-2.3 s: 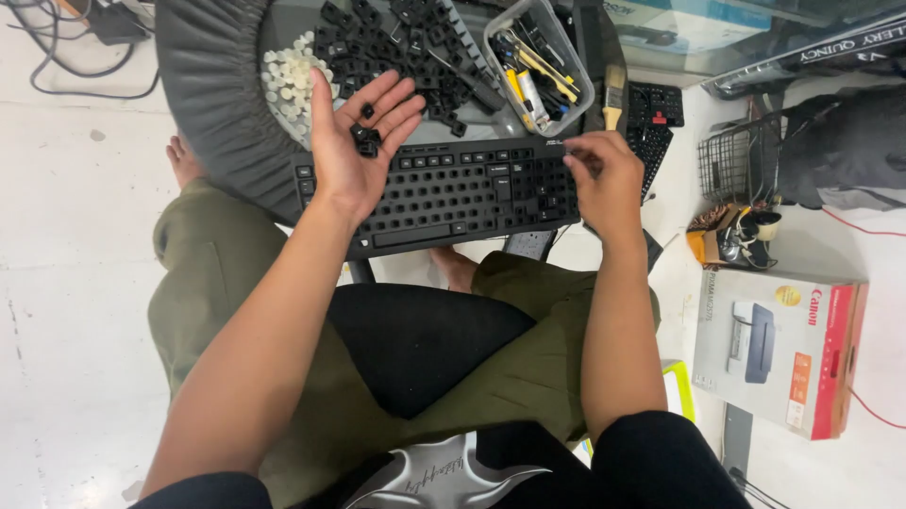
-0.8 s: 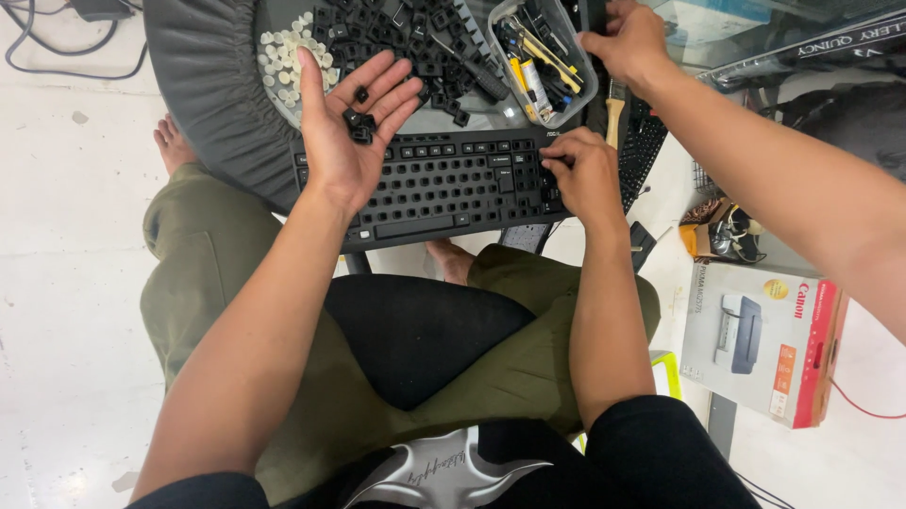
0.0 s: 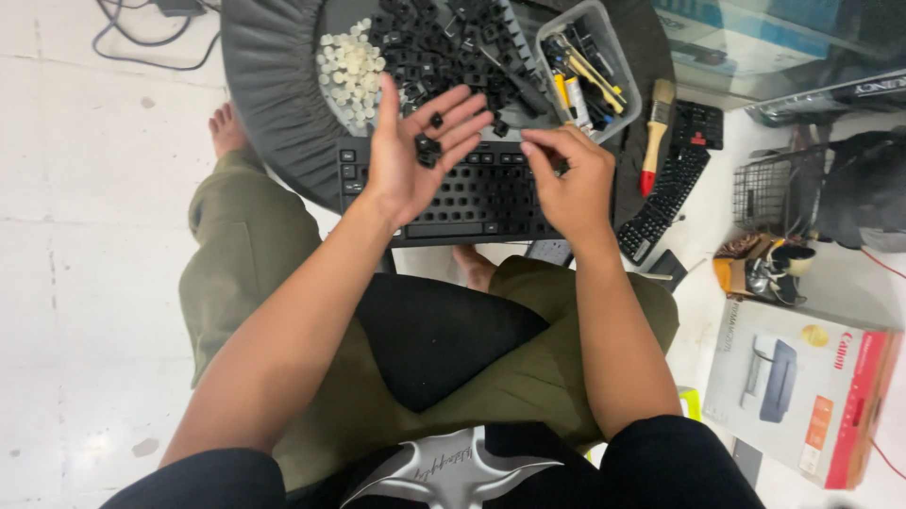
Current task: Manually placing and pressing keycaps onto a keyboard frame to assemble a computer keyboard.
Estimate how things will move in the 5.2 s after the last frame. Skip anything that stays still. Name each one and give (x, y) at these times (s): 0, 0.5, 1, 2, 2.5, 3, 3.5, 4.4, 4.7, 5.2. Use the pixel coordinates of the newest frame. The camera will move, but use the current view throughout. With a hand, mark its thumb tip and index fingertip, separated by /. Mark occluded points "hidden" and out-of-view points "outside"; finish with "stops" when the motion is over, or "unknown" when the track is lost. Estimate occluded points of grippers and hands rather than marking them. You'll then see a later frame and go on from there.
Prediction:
handful of black keycaps: (428, 147) (408, 160) (386, 156) hidden hidden hidden (362, 134) (430, 153) (431, 155) hidden
black keycap: hidden hidden (417, 142) (420, 126) (424, 131) (430, 121) hidden hidden hidden hidden
left hand: (376, 81)/(466, 90) (342, 99)/(442, 104) (314, 100)/(419, 96) (412, 122)/(413, 135) (413, 119)/(414, 137) (410, 109)/(421, 132) (320, 73)/(383, 83) (400, 90)/(466, 108) (401, 91)/(462, 110) (433, 99)/(447, 125)
right hand: (528, 150)/(525, 135) (428, 180)/(416, 157) (431, 146)/(422, 144) (430, 126)/(424, 123) (422, 134)/(413, 112) (433, 128)/(428, 109) (510, 113)/(506, 90) (442, 141)/(430, 134) (458, 127)/(446, 106) (463, 121)/(453, 102)

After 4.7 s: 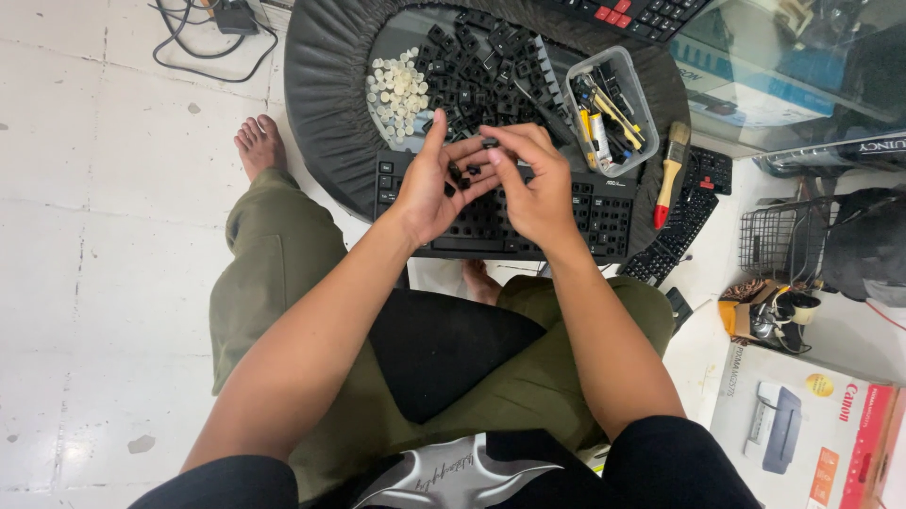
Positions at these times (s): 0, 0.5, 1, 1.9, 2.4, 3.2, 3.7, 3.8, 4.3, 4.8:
handful of black keycaps: (459, 177) hidden hidden (345, 143) (348, 135) (367, 155) (419, 164) (420, 163) hidden hidden
black keycap: (490, 143) (493, 140) (476, 147) (448, 163) (440, 174) hidden hidden hidden hidden hidden
left hand: (438, 116)/(490, 138) (468, 126)/(477, 150) (474, 156)/(471, 159) (293, 80)/(338, 84) (308, 84)/(356, 89) (309, 97)/(385, 107) (369, 104)/(447, 116) (371, 105)/(447, 118) (426, 98)/(450, 127) (494, 152)/(492, 153)
right hand: (490, 152)/(481, 133) (495, 147)/(487, 130) (488, 153)/(476, 135) (457, 173)/(450, 159) (446, 183)/(442, 171) (434, 190)/(433, 182) (422, 183)/(425, 164) (432, 179)/(432, 165) (529, 142)/(527, 127) (516, 153)/(517, 143)

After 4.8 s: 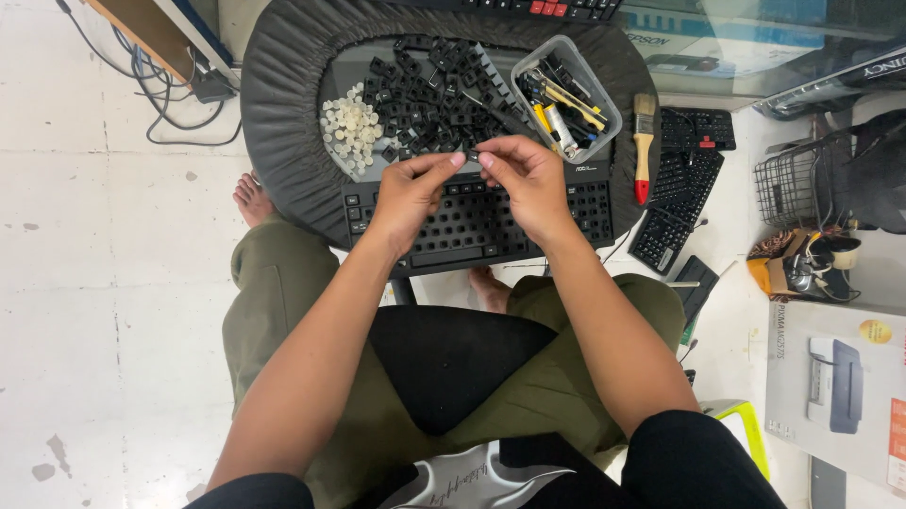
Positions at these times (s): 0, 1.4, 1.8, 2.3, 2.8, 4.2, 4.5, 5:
handful of black keycaps: hidden (428, 180) hidden hidden hidden (380, 185) stops
left hand: (458, 161)/(460, 162) (432, 141)/(455, 152) (454, 155)/(462, 167) (458, 168)/(461, 166) (447, 170)/(455, 168) (312, 144)/(397, 135) (309, 142)/(396, 130) (304, 138)/(398, 126)
right hand: (482, 157)/(482, 148) (483, 164)/(478, 149) (469, 172)/(477, 152) (465, 176)/(469, 159) (455, 178)/(457, 162) (390, 194)/(382, 170) (395, 181)/(395, 166) (398, 187)/(398, 161)

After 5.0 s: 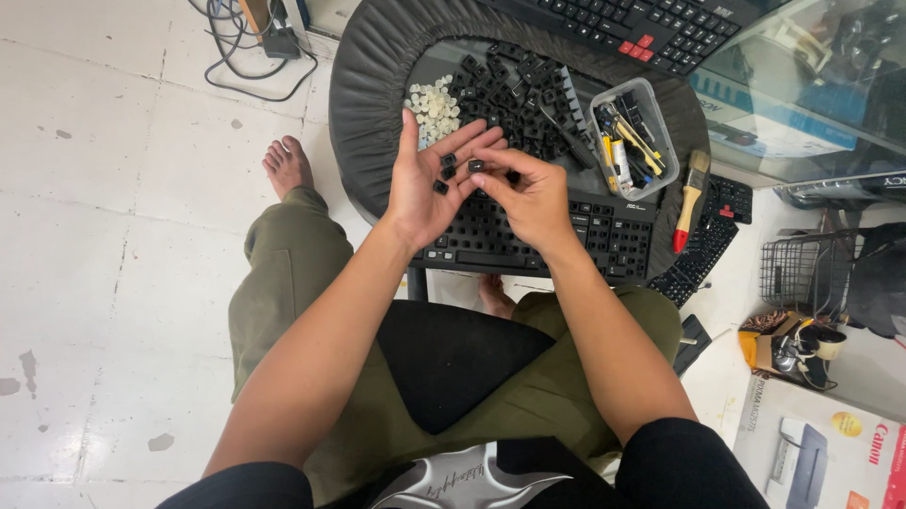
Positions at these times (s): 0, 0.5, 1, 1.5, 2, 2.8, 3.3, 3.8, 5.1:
handful of black keycaps: (446, 171) (449, 173) (455, 176) (465, 178) (469, 177) (473, 194) (472, 196) hidden (449, 114)
black keycap: (477, 165) (487, 160) (526, 167) hidden hidden hidden hidden hidden hidden
black keycap: hidden hidden hidden hidden (483, 175) (492, 165) (494, 163) (494, 173) (591, 202)
left hand: (397, 110)/(482, 121) (426, 117)/(483, 132) (435, 117)/(494, 131) (435, 121)/(495, 136) (438, 119)/(496, 137) (449, 122)/(507, 143) (482, 144)/(507, 140) (482, 155)/(504, 143) (440, 108)/(458, 96)
right hand: (469, 179)/(476, 154) (484, 171)/(486, 152) (540, 153)/(518, 147) (476, 180)/(479, 176) (504, 173)/(498, 165) (497, 172)/(494, 163) (498, 172)/(505, 162) (494, 182)/(494, 168) (585, 211)/(591, 199)

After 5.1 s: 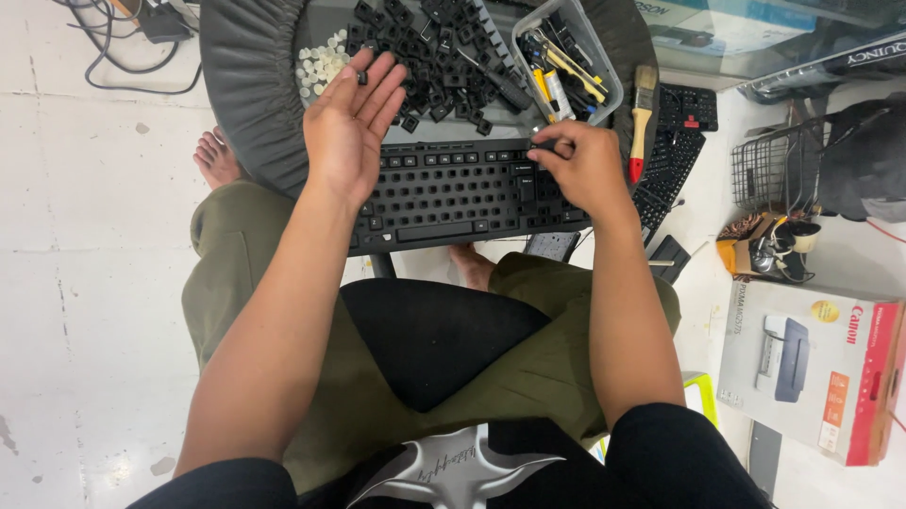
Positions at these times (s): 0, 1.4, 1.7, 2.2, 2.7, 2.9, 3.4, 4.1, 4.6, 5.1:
handful of black keycaps: (361, 78) hidden (369, 143) (344, 215) (346, 218) hidden hidden hidden hidden hidden
left hand: (347, 74)/(368, 56) (350, 89)/(367, 76) (356, 140)/(374, 121) (334, 217)/(357, 188) (334, 223)/(352, 192) (351, 219)/(368, 194) (385, 224)/(401, 204) (397, 211)/(412, 199) (399, 214)/(414, 206) (398, 203)/(412, 194)
right hand: (535, 157)/(539, 143) (520, 174)/(520, 159) (514, 184)/(513, 173) (521, 176)/(519, 168) (543, 172)/(539, 170) (542, 171)/(535, 173) (534, 170)/(529, 168) (525, 166)/(525, 164) stops

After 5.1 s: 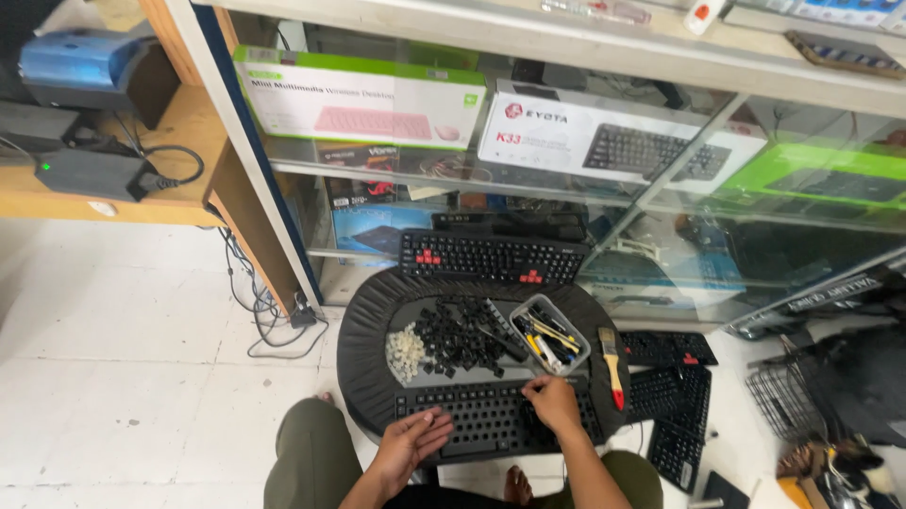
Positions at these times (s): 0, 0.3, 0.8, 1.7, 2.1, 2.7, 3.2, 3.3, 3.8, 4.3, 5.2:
handful of black keycaps: hidden hidden hidden hidden (452, 438) (442, 461) stops
black keycap: hidden hidden hidden hidden (488, 442) (466, 445) (458, 433) stops
left hand: (426, 417)/(439, 412) (419, 420)/(433, 415) (406, 439)/(423, 437) (409, 440)/(425, 431) (442, 435)/(457, 423) (435, 419)/(456, 415) (436, 415)/(462, 412) stops
right hand: (527, 393)/(529, 392) (527, 389)/(528, 389) (528, 389)/(532, 388) (525, 404)/(516, 380) (497, 446)/(487, 422) (466, 450)/(453, 432) (465, 440)/(470, 423) (464, 439)/(467, 428) (457, 445)/(460, 429) stops

